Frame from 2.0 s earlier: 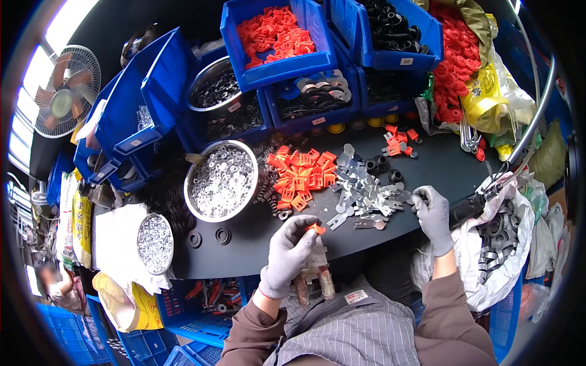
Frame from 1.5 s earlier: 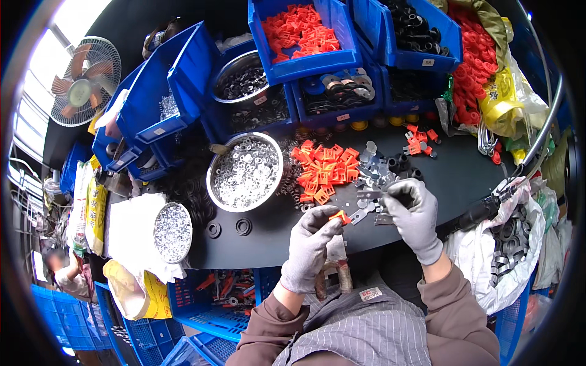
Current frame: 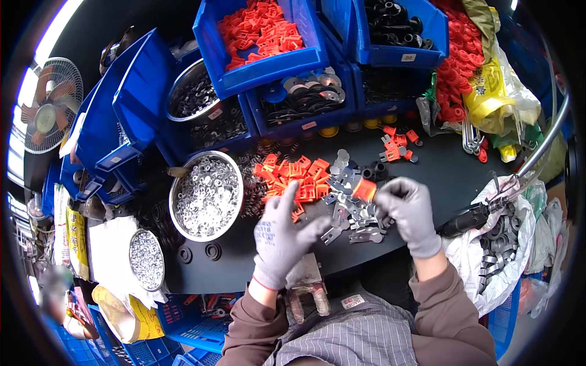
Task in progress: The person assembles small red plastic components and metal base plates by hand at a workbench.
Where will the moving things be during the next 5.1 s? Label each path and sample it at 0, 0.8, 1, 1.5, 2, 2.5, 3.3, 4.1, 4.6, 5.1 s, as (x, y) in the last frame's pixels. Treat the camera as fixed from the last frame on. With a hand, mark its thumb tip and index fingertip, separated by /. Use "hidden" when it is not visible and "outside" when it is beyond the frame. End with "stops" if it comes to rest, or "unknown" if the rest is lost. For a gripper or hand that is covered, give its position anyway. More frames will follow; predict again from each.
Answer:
red plastic clip: hidden (316, 247) (313, 253) (332, 281) (325, 251) (332, 255) (341, 272) hidden hidden hidden
forked metal plate: hidden (374, 225) (340, 247) (357, 278) (350, 248) (356, 252) (363, 270) hidden hidden hidden
red plastic clip: hidden hidden hidden hidden (291, 217) (291, 217) (291, 217) (296, 207) (301, 238) (311, 267)
left hand: (319, 216)/(301, 191) (315, 251)/(312, 233) (312, 259)/(309, 243) (327, 285)/(333, 273) (321, 253)/(323, 239) (327, 261)/(329, 245) (336, 273)/(340, 260) (291, 216)/(287, 204) (303, 236)/(302, 228) (311, 269)/(310, 251)
right hand: (380, 193)/(382, 195) (387, 236)/(392, 236) (358, 260)/(363, 259) (374, 282)/(378, 277) (370, 258)/(374, 254) (374, 260)/(378, 261) (379, 276)/(383, 275) (388, 194)/(386, 184) (369, 206)/(374, 196) (353, 247)/(358, 240)

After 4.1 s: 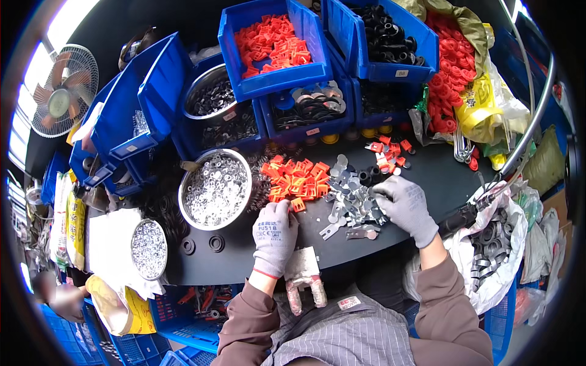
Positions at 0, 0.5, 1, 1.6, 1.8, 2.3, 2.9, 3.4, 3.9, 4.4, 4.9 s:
red plastic clip: (297, 205) (301, 230) (310, 253) (342, 257) (374, 159) (367, 145) (367, 145) hidden hidden hidden hidden
forked metal plate: hidden hidden (345, 235) (353, 257) (367, 157) (364, 143) (364, 143) hidden hidden hidden hidden
red plastic clip: hidden hidden hidden hidden hidden (296, 204) (315, 244) (387, 161) hidden hidden hidden
forked metal plate: hidden hidden hidden hidden hidden hidden (339, 241) (391, 159) hidden hidden hidden
red plastic clip: hidden hidden hidden hidden hidden hidden hidden hidden (298, 206) (288, 239) (292, 245)
forked metal plate: hidden hidden hidden hidden hidden hidden hidden hidden hidden (362, 200) (351, 216)
left hand: (291, 214)/(288, 203) (303, 230)/(302, 222) (310, 256)/(309, 241) (340, 262)/(340, 244) (320, 213)/(300, 201) (299, 208)/(295, 199) (313, 250)/(310, 237) (310, 193)/(305, 175) (293, 214)/(294, 203) (288, 240)/(283, 227) (309, 229)/(301, 225)
right hand: (381, 196)/(380, 186) (364, 207)/(368, 198) (348, 236)/(353, 230) (356, 255)/(357, 252) (385, 160)/(386, 169) (366, 204)/(371, 196) (354, 250)/(362, 250) (385, 159)/(388, 159) (342, 199)/(344, 188) (353, 203)/(354, 196) (354, 212)/(354, 208)

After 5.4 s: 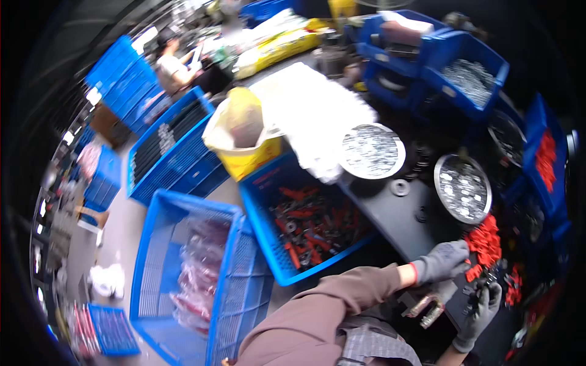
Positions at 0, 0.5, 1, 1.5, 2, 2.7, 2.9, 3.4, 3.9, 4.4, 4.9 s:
red plastic clip: (453, 276) (456, 283) (448, 315) (513, 278) hidden hidden hidden hidden hidden hidden hidden
forked metal plate: (477, 293) (470, 295) (459, 326) (512, 275) hidden hidden hidden hidden hidden hidden hidden
red plastic clip: (469, 270) (469, 270) (469, 270) (467, 267) (460, 271) (461, 299) (473, 296) hidden hidden hidden hidden
forked metal plate: hidden hidden hidden hidden hidden (464, 312) (474, 301) hidden hidden hidden hidden
red plastic clip: hidden (488, 262) (488, 262) (488, 262) (488, 262) (488, 262) (488, 262) (480, 269) (471, 277) (469, 298) (519, 291)
forked metal plate: hidden hidden hidden hidden hidden hidden hidden hidden (485, 291) (472, 308) hidden
left hand: (464, 268)/(462, 258) (451, 287)/(464, 278) (448, 321)/(458, 314) (454, 276)/(466, 268) (462, 272)/(467, 263) (462, 297)/(464, 293) (474, 296)/(477, 287) (463, 264)/(468, 258) (465, 275)/(469, 271) (458, 299)/(464, 293) (468, 259)/(476, 246)
right hand: (484, 286)/(486, 282) (469, 301)/(474, 298) (460, 333)/(461, 323) (516, 283)/(513, 287) (489, 289)/(492, 286) (463, 319)/(462, 314) (474, 305)/(474, 307) (501, 287)/(505, 282) (487, 292)/(489, 290) (471, 318)/(474, 313) (514, 294)/(514, 294)

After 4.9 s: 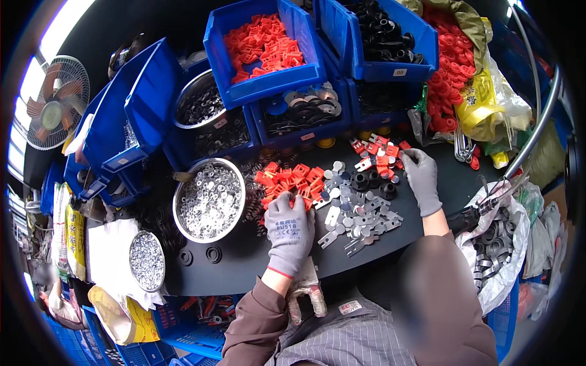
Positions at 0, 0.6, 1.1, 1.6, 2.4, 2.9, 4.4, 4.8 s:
red plastic clip: hidden (305, 238) (309, 259) (331, 263) hidden hidden hidden hidden
forked metal plate: hidden hidden (335, 252) (355, 259) hidden hidden hidden hidden
red plastic clip: hidden hidden hidden hidden (282, 201) (302, 242) hidden hidden
red plastic clip: hidden hidden hidden hidden hidden hidden (266, 216) (289, 241)
left hand: (308, 212)/(299, 197) (309, 241)/(307, 230) (309, 265)/(306, 248) (331, 269)/(332, 255) (293, 213)/(291, 198) (307, 247)/(305, 229) (269, 224)/(265, 216) (285, 244)/(286, 232)
right hand: (402, 157)/(404, 154) (366, 213)/(365, 203) (344, 257)/(351, 251) (364, 269)/(368, 263) (371, 193)/(374, 180) (350, 220)/(352, 208) (359, 209)/(369, 198) (350, 220)/(354, 214)

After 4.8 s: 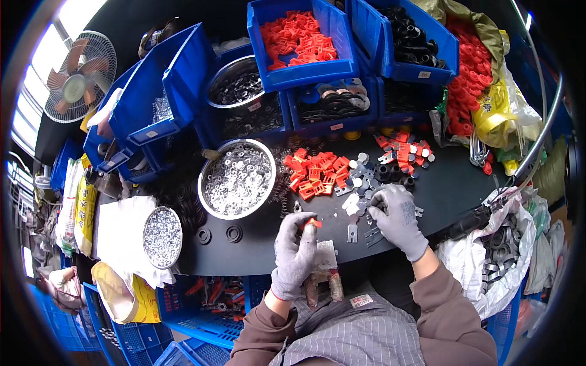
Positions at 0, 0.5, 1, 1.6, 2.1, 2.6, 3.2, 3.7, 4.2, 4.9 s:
red plastic clip: (314, 223) (331, 241) (355, 261) (427, 144) hidden hidden hidden hidden hidden hidden
forked metal plate: hidden (350, 237) (368, 259) (424, 141) hidden hidden hidden hidden hidden hidden
red plastic clip: hidden hidden hidden hidden (317, 201) (330, 233) (378, 199) hidden hidden hidden
forked metal plate: hidden hidden hidden hidden hidden (352, 223) (386, 200) hidden hidden hidden
red plastic clip: hidden hidden hidden hidden hidden hidden hidden hidden (323, 221) (357, 248)
forked metal plate: hidden hidden hidden hidden hidden hidden hidden hidden (385, 195) (372, 245)
red plastic clip: hidden hidden hidden hidden hidden hidden hidden (324, 192) (328, 211) (328, 211)
left hand: (310, 226)/(312, 215) (330, 245)/(331, 232) (350, 260)/(354, 250) (308, 192)/(304, 181) (318, 205)/(314, 195) (327, 237)/(327, 220) (342, 219)/(348, 198) (314, 194)/(319, 182) (321, 223)/(321, 208) (356, 256)/(357, 240)
right hand: (372, 209)/(377, 204) (353, 244)/(354, 236) (372, 265)/(366, 256) (434, 150)/(434, 153) (394, 203)/(392, 193) (369, 231)/(378, 225) (393, 199)/(392, 200) (395, 192)/(395, 183) (391, 201)/(397, 198) (372, 250)/(376, 249)

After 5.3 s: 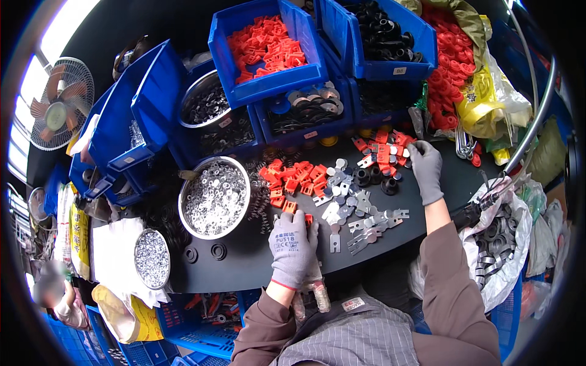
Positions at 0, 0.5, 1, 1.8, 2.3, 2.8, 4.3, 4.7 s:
red plastic clip: (307, 219) (311, 219) (325, 248) (347, 232) hidden hidden hidden hidden
forked metal plate: (398, 215) (388, 216) (356, 234) (358, 231) hidden hidden hidden hidden
red plastic clip: hidden hidden hidden hidden (289, 201) (303, 229) (401, 143) hidden
bunch of red plastic clips: hidden hidden hidden (302, 179) (302, 179) (302, 179) (302, 178) (302, 209)
left hand: (313, 224)/(302, 213) (313, 223)/(312, 210) (326, 252)/(326, 233) (339, 243)/(332, 216) (290, 211)/(288, 198) (305, 232)/(308, 214) (319, 182)/(324, 170) (312, 209)/(310, 200)
right hand: (410, 146)/(411, 147) (393, 218)/(390, 204) (375, 229)/(379, 226) (367, 231)/(370, 227) (392, 186)/(392, 177) (372, 222)/(372, 213) (404, 149)/(405, 150) (377, 211)/(378, 200)

